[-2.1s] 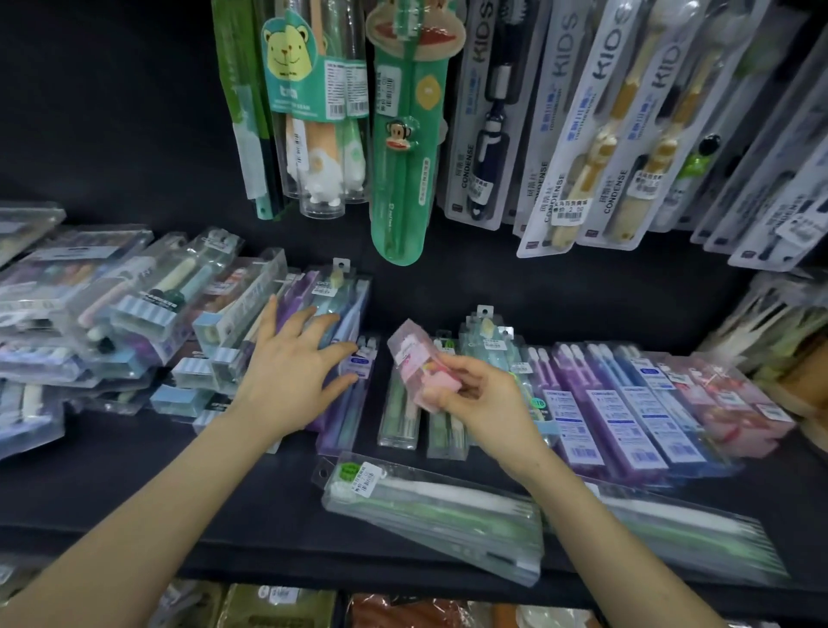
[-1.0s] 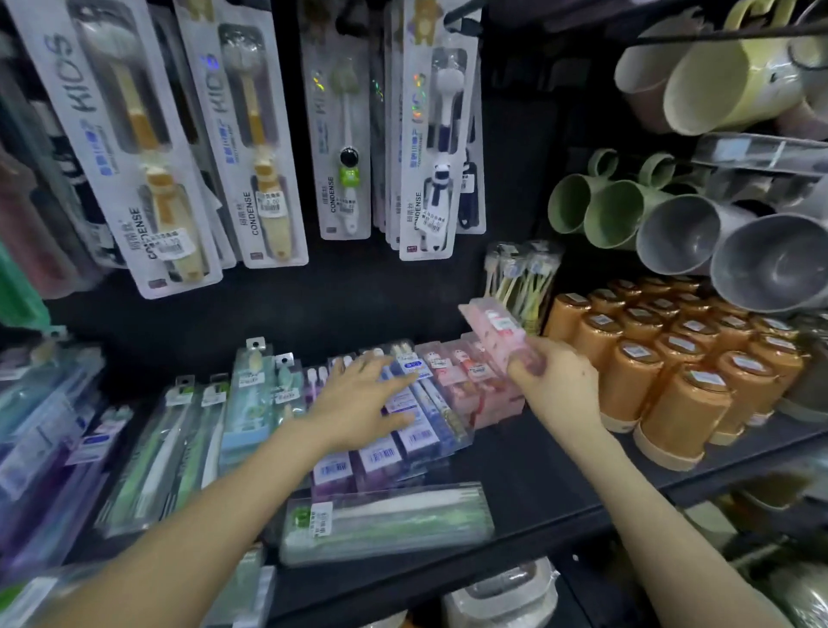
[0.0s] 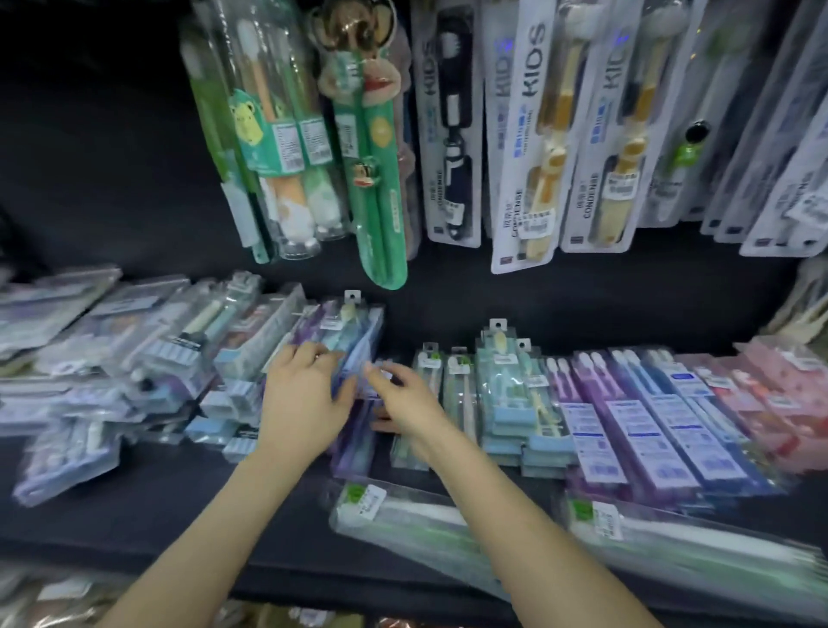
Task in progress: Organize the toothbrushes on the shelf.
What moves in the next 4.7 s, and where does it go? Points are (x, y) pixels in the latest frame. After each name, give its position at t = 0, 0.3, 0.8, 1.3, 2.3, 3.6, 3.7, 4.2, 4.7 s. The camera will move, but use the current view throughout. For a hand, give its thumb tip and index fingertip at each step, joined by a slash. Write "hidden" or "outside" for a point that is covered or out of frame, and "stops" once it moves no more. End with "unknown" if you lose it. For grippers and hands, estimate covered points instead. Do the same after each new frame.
blue toothbrush twin pack: (362, 350) (368, 360) (493, 390) (489, 410) (580, 408) (708, 387) (716, 400) stops
teal single toothbrush box: (336, 330) (336, 330) (330, 340) (384, 372) (423, 369) (549, 343) (572, 352) (599, 382) (538, 384)
left hand: (344, 387)/(332, 371) (328, 392)/(329, 377) (351, 402)/(349, 392) (377, 397)/(347, 382) (430, 380)/(406, 381) (572, 372)/(526, 346) (595, 387)/(551, 346) (460, 393)/(459, 374) (516, 400)/(492, 356)
right hand: (362, 364)/(372, 365) (355, 375)/(374, 358) (511, 420)/(475, 403) (505, 441)/(480, 428) (597, 439)/(574, 429) (701, 391)/(728, 378) (667, 372)/(672, 363) (624, 376)/(609, 373) (560, 371)/(559, 388)

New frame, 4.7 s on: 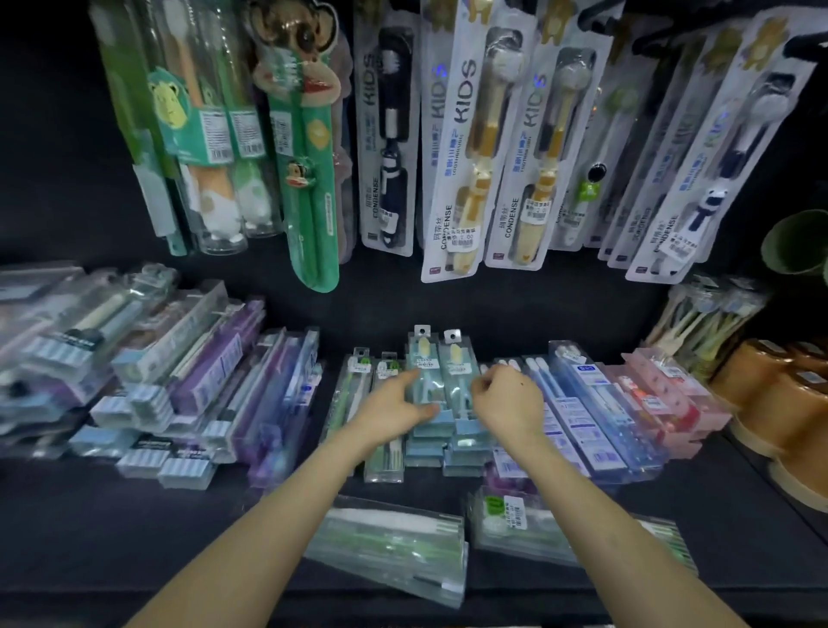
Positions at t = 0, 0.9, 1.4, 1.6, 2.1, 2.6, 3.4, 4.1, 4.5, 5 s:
blue toothbrush twin pack: (291, 391) (299, 387) (381, 390) (413, 398) (571, 415) (562, 407) (577, 402) stops
purple toothbrush twin pack: (268, 398) (268, 398) (268, 398) (296, 373) (366, 346) (451, 341) (556, 366) (548, 441) (547, 414) (525, 402)
left hand: (441, 403)/(420, 361) (255, 444)/(240, 421) (284, 425)/(260, 409) (281, 401)/(263, 402) (329, 368)/(319, 353) (409, 361)/(397, 345) (503, 423)/(505, 418) (473, 425)/(477, 399) (500, 382)/(481, 359) (510, 365)/(479, 348)
right hand: (482, 376)/(480, 392) (289, 393)/(307, 369) (389, 415)/(397, 373) (430, 422)/(421, 381) (607, 432)/(590, 397) (565, 458)/(582, 443) (541, 385)/(519, 369) (547, 426)/(550, 427) (563, 413)/(542, 416) (540, 448)/(546, 420)

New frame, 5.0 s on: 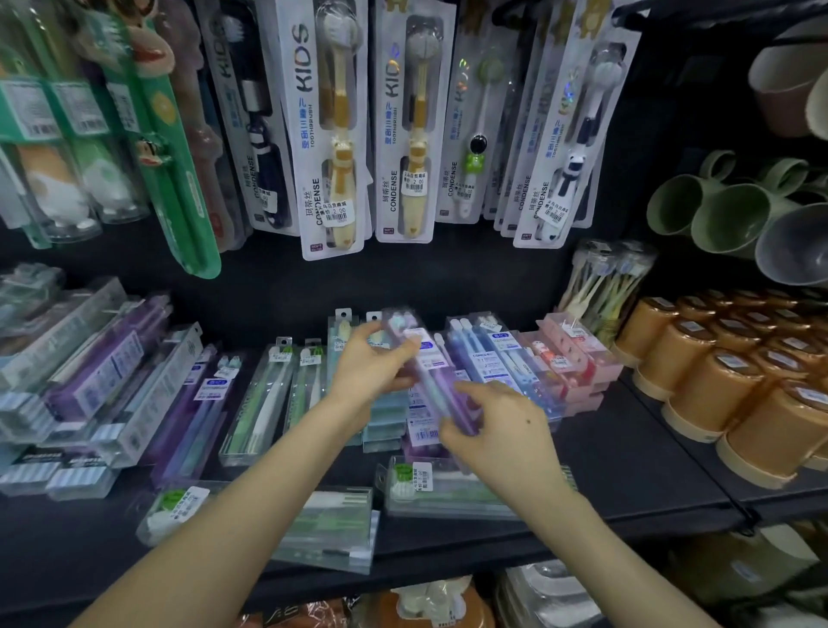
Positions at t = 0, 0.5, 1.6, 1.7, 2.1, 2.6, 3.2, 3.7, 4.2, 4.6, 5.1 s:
clear twin toothbrush box with striped end: (151, 395) (151, 395) (151, 395) (151, 395) (127, 371) (112, 388) (46, 361) (202, 359) (333, 354) (376, 353) (464, 369)
purple toothbrush twin pack: (201, 418) (201, 418) (201, 418) (201, 418) (197, 417) (196, 436) (212, 385) (380, 382) (453, 379) (456, 371) (456, 371)
left hand: (416, 338)/(390, 325) (373, 388)/(373, 366) (189, 396)/(193, 381) (153, 406)/(152, 390) (133, 467)/(130, 430) (100, 410)/(102, 387) (47, 383)/(25, 375) (160, 381)/(148, 370) (291, 363)/(282, 350) (342, 400)/(346, 382) (340, 400)/(339, 395)
right hand: (440, 413)/(449, 386) (419, 377)/(428, 377) (254, 391)/(251, 390) (216, 400)/(228, 391) (208, 404)/(205, 404) (205, 421)/(205, 419) (214, 386)/(221, 391) (370, 370)/(367, 380) (447, 383)/(477, 383) (401, 335)/(398, 356) (473, 363)/(471, 347)

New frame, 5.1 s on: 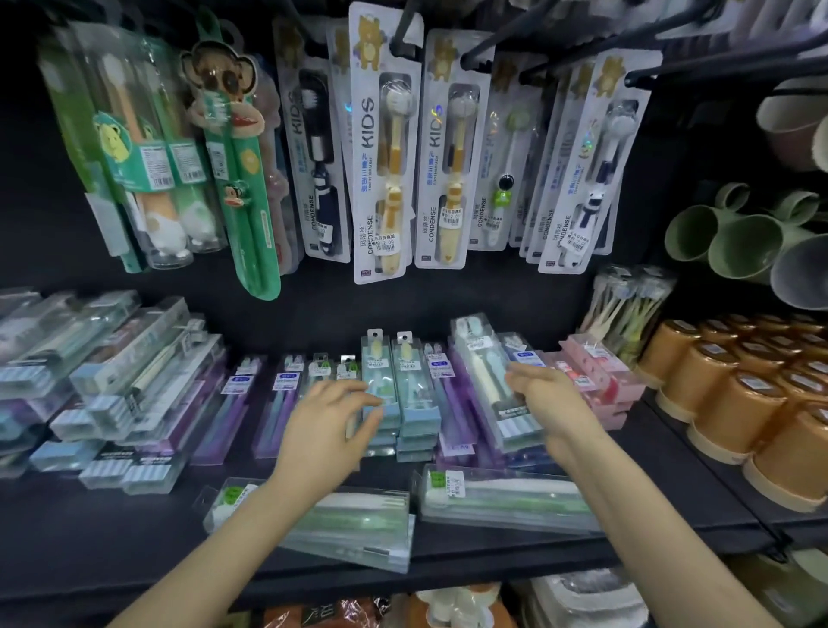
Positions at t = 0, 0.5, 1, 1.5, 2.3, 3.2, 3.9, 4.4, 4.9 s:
clear twin toothbrush box with striped end: (493, 383) (389, 412) (451, 418) (392, 460) (329, 427) (331, 406) (331, 392) (333, 431) (345, 436)
green and white toothbrush pack: (317, 515) (317, 515) (317, 515) (321, 511) (219, 526) (238, 520) (244, 492) (236, 498) (229, 497)
clear twin toothbrush box with striped end: (330, 548) (330, 548) (330, 548) (330, 548) (330, 548) (330, 548) (330, 548) (330, 548) (218, 553)
left hand: (381, 409)/(379, 405) (375, 388)/(355, 356) (343, 445)/(342, 426) (283, 553)/(305, 473) (202, 553)/(224, 457) (212, 543)/(250, 483) (231, 514)/(245, 466) (227, 514)/(251, 455) (198, 589)/(211, 508)
right hand: (501, 379)/(498, 364) (365, 436)/(393, 394) (474, 455)/(478, 405) (420, 491)/(422, 431) (336, 459)/(353, 416) (313, 404)/(355, 411) (333, 396)/(347, 372) (352, 454)/(349, 419) (368, 462)/(363, 431)

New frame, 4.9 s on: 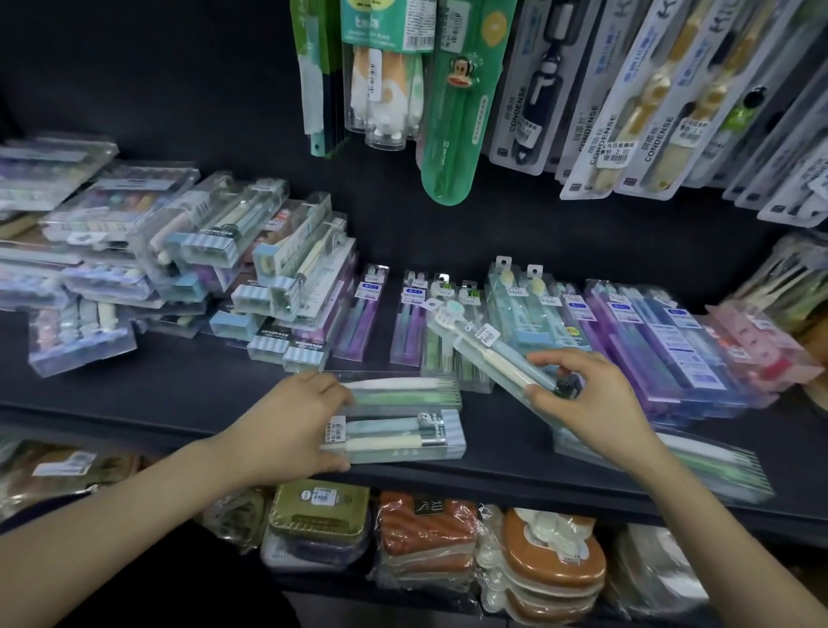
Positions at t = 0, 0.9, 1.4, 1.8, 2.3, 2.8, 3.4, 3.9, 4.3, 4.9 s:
clear twin toothbrush box with striped end: (502, 359) (550, 357) (585, 343) (578, 340) (565, 335) (557, 330) (437, 379) (409, 409) stops
green and white toothbrush pack: (382, 392) (386, 393) (459, 360) (476, 355) (477, 347) (478, 330) (481, 322) stops
clear twin toothbrush box with striped end: (369, 438) (392, 438) (392, 438) (392, 438) (392, 438) (392, 438) (396, 440) stops
green and white toothbrush pack: (673, 457) (673, 457) (673, 457) (673, 457) (673, 457) (673, 457) (673, 457) (673, 457) (653, 448) (566, 403)
left hand: (359, 463)/(364, 399) (396, 404)/(395, 362) (450, 358)/(468, 331) (478, 322)/(488, 298) (499, 384)/(474, 317) (497, 329)/(468, 295) (371, 465)/(355, 409) (383, 464)/(385, 409) (411, 453)/(417, 395) (414, 435)/(419, 385)
right hand: (523, 388)/(522, 357) (586, 394)/(585, 362) (621, 381)/(624, 349) (607, 374)/(615, 342) (591, 361)/(598, 331) (588, 361)/(591, 331) (476, 404)/(470, 368) (451, 395)/(435, 376) (641, 467)/(651, 401) (538, 396)/(562, 377)

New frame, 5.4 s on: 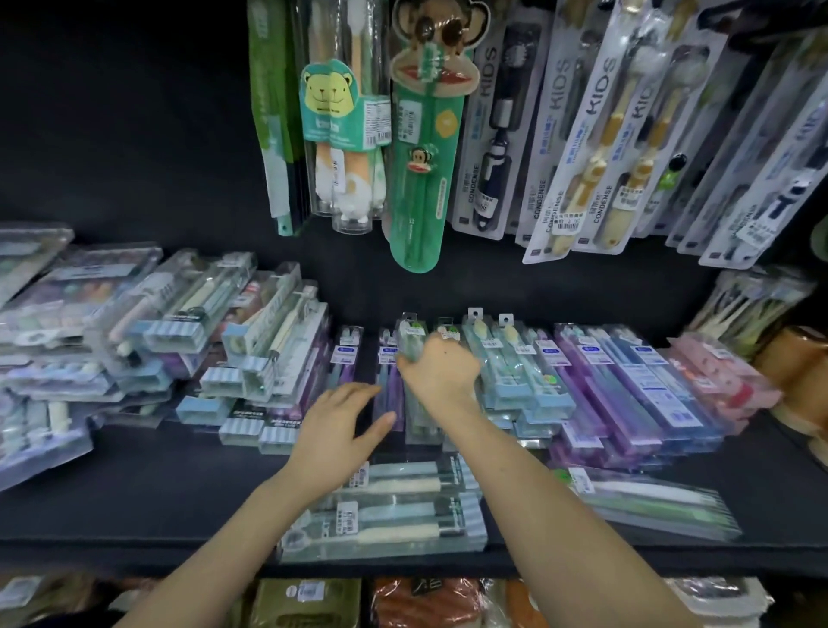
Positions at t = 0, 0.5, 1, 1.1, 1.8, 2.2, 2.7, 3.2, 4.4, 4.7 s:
purple toothbrush twin pack: (389, 375) (389, 375) (389, 375) (389, 375) (389, 375) (389, 375) (389, 375) (380, 392) (519, 361) (582, 374)
purple toothbrush twin pack: (342, 365) (342, 365) (342, 365) (342, 365) (342, 365) (342, 365) (342, 365) (343, 383) (366, 372) (397, 339)
green and white toothbrush pack: (643, 502) (643, 502) (620, 515) (615, 507) (452, 363) (459, 365) stops
left hand: (391, 411)/(379, 380) (426, 412)/(414, 372) (426, 410)/(415, 373) (421, 409)/(411, 373) (305, 403)/(308, 385) (346, 398)/(346, 364) (354, 439)/(358, 391) (332, 408)/(329, 384) (368, 377)/(333, 361) (391, 368)/(378, 343)
right hand: (399, 349)/(429, 350) (581, 455)/(594, 458) (616, 525)/(606, 475) (609, 520)/(599, 472) (407, 355)/(442, 356) (378, 390)/(387, 384) (388, 432)/(384, 427) (346, 416)/(376, 410) (538, 410)/(550, 392) (601, 403)/(617, 400)

